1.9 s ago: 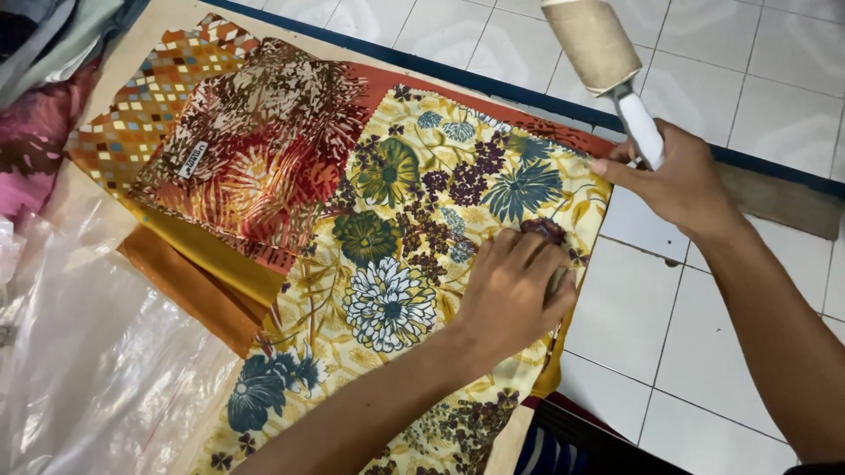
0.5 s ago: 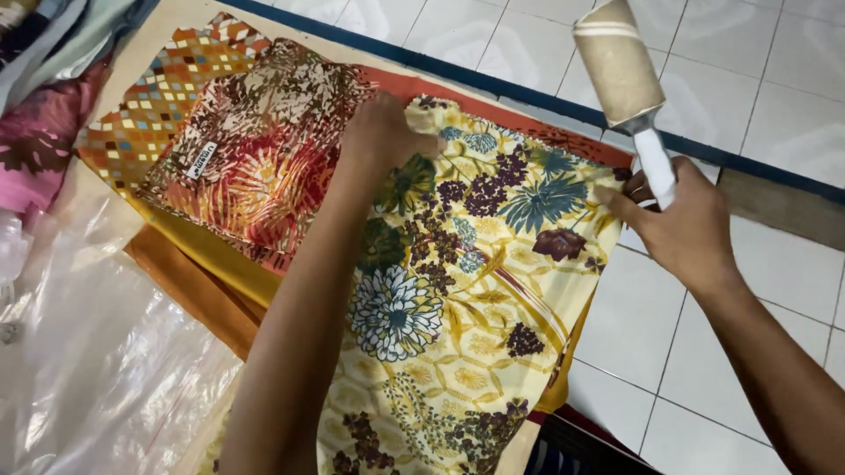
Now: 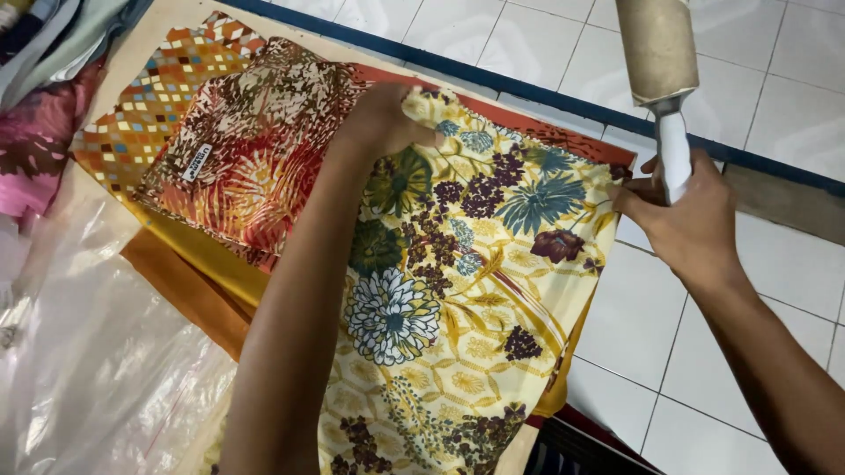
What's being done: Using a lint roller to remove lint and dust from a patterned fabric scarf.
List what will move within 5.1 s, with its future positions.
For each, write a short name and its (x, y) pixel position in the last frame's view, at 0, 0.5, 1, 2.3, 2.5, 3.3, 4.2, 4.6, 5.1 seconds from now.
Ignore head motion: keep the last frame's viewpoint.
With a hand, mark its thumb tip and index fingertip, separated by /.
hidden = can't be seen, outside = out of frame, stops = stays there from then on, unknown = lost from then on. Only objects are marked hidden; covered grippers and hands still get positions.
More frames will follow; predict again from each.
lint roller with white handle: (663, 79) (639, 85) (647, 68) (680, 50) (675, 60) (634, 125) (536, 243) (615, 149) (542, 269)
yellow floral scarf: (436, 290) (434, 288) (434, 286) (435, 276) (429, 266) (420, 273) (429, 284) stops
left hand: (440, 144)/(429, 120) (434, 123)/(415, 113) (434, 132)/(399, 73) (465, 108)/(444, 39) (603, 314)/(590, 230) (615, 347)/(638, 295) (380, 184)/(349, 187) (379, 167)/(353, 158) (386, 163)/(362, 143)
right hand: (616, 191)/(656, 176) (603, 176)/(636, 184) (591, 185)/(621, 155) (617, 147)/(657, 136) (689, 113)/(685, 167) (675, 178)/(699, 212) (601, 282)/(612, 274) (649, 196)/(680, 239) (607, 317)/(618, 321)

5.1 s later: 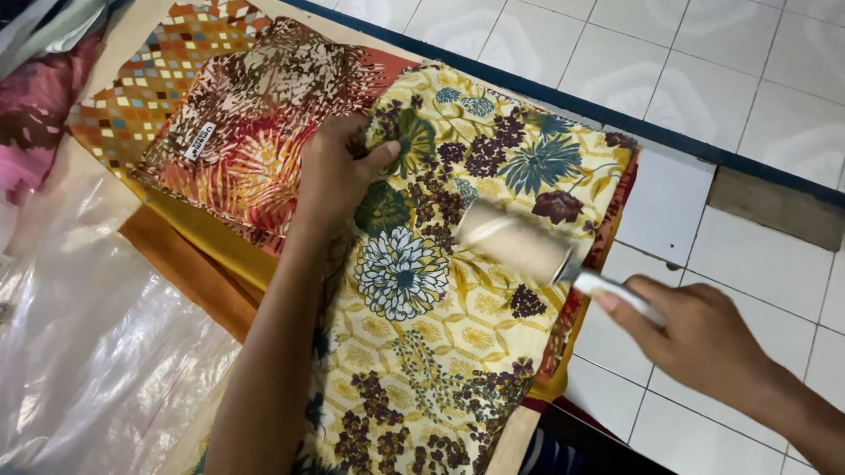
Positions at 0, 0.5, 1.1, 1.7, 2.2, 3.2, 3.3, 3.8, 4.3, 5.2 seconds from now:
lint roller with white handle: (547, 259) (578, 232) (580, 229) (575, 246) (683, 158) (636, 215) (671, 186) (619, 217) (540, 284) (609, 177)
left hand: (394, 148)/(370, 128) (419, 200)/(405, 180) (450, 128)/(435, 114) (378, 74)/(389, 84) (595, 281)/(567, 189) (544, 313)/(564, 311) (542, 315)/(567, 312) (554, 329)/(578, 306) (557, 416)/(561, 324) (434, 268)/(416, 203)
right hand: (610, 307)/(620, 311) (628, 282)/(662, 307) (629, 277)/(671, 309) (632, 298)/(672, 315) (726, 224)/(764, 269) (691, 274)/(720, 304) (719, 248)/(741, 284) (669, 287)/(692, 286) (615, 331)/(616, 307) (660, 232)/(690, 261)

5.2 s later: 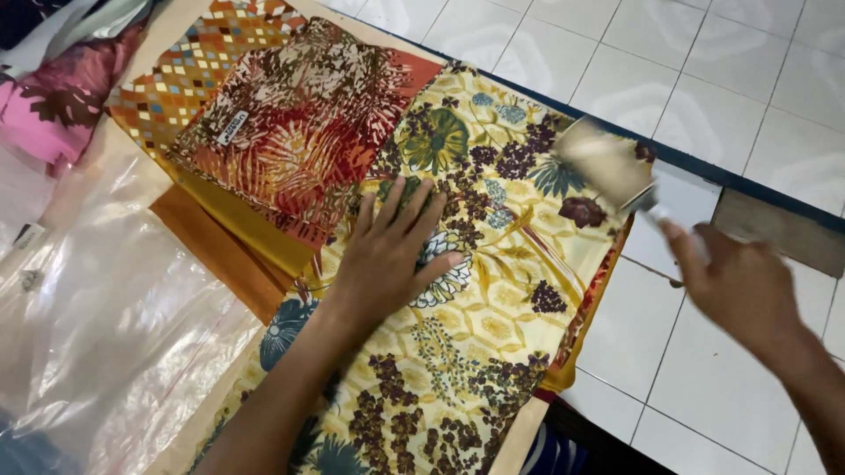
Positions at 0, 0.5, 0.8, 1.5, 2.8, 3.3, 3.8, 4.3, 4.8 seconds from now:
lint roller with white handle: (623, 182) (599, 205) (615, 231) (657, 228) (655, 143) (608, 185) (586, 232) (604, 218) (685, 159)
left hand: (455, 257)/(441, 194) (571, 431)/(583, 336) (567, 431)/(582, 338) (567, 431)/(579, 339) (566, 433)/(585, 335) (491, 273)/(453, 205) (489, 275)/(454, 208) stops
right hand: (671, 235)/(698, 265) (667, 192)/(691, 241) (656, 208)/(673, 238) (706, 197)/(708, 213) (718, 177)/(718, 221) (656, 219)/(707, 273) (644, 267)/(700, 306) (678, 268)/(707, 317) (731, 210)/(751, 252)

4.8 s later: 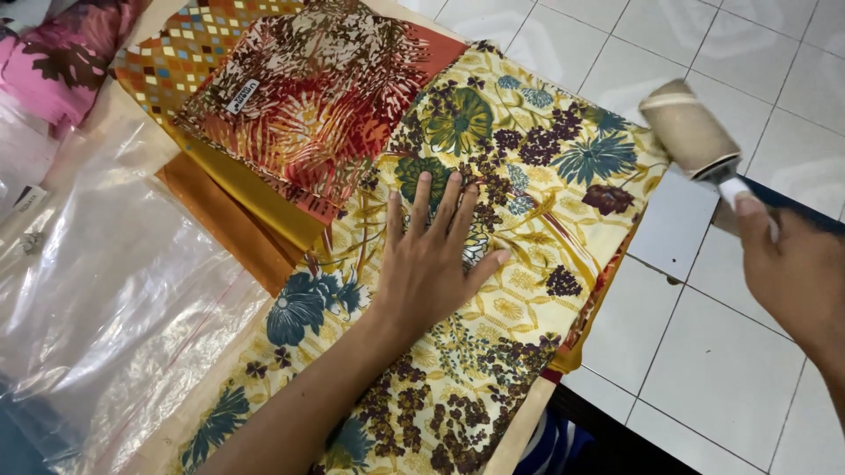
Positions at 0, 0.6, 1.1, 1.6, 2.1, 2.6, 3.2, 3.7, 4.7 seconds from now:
lint roller with white handle: (704, 148) (648, 184) (521, 205) (592, 66) (530, 94) (494, 184) (610, 273) (614, 288) (563, 255)
left hand: (506, 258)/(473, 190) (494, 249)/(469, 185) (564, 359)/(574, 281) (559, 361)/(569, 283) (559, 362)/(573, 285) (350, 157)/(359, 208) (379, 159)/(398, 205) (410, 171)/(428, 185) (417, 177)/(425, 189)
right hand: (749, 201)/(765, 244) (699, 237)/(721, 275) (590, 237)/(591, 224) (631, 109)/(657, 136) (580, 130)/(596, 150) (556, 207)/(552, 202) (668, 245)/(653, 244) (660, 263)/(701, 274) (629, 240)/(621, 249)

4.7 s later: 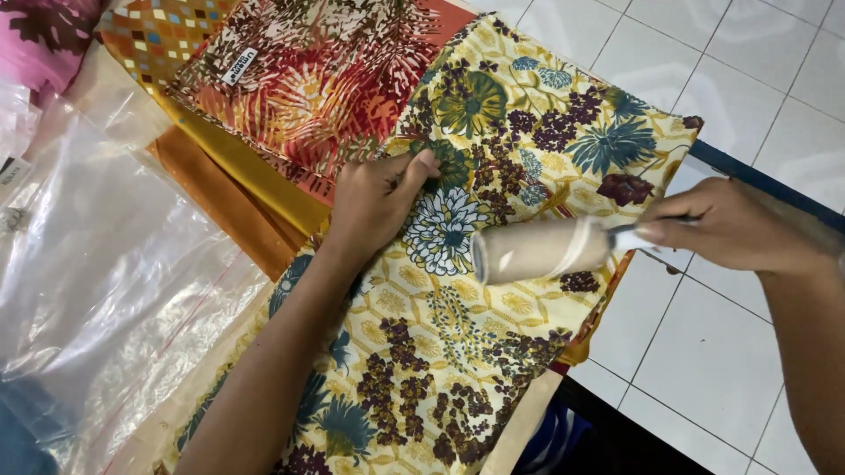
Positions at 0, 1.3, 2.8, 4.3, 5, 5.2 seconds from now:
lint roller with white handle: (573, 245) (450, 160) (432, 142) (514, 130) (490, 124) (468, 71)
yellow floral scarf: (457, 251) (454, 255) (447, 266) stops
left hand: (428, 160)/(434, 173) (579, 393)/(594, 300) stops
right hand: (643, 232)/(634, 241) (489, 111)/(501, 123) (479, 102)/(483, 109) (559, 85)/(555, 92) (532, 89)/(546, 96) (522, 50)/(530, 56)

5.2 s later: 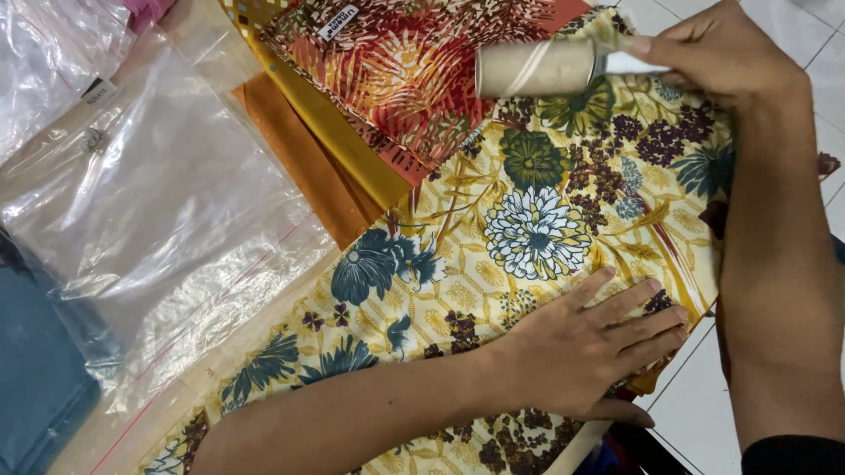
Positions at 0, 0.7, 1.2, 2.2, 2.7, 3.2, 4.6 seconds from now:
lint roller with white handle: (565, 66) (575, 95) (560, 45) (542, 104) (524, 126) (537, 156) (505, 108)
left hand: (651, 426)/(683, 333) (647, 446)/(682, 331) stops
right hand: (633, 51)/(636, 59) (643, 59)/(648, 83) (628, 18)/(656, 73) (606, 66)/(609, 83) (581, 86)/(593, 104) (597, 101)/(593, 110) (576, 74)/(578, 84)

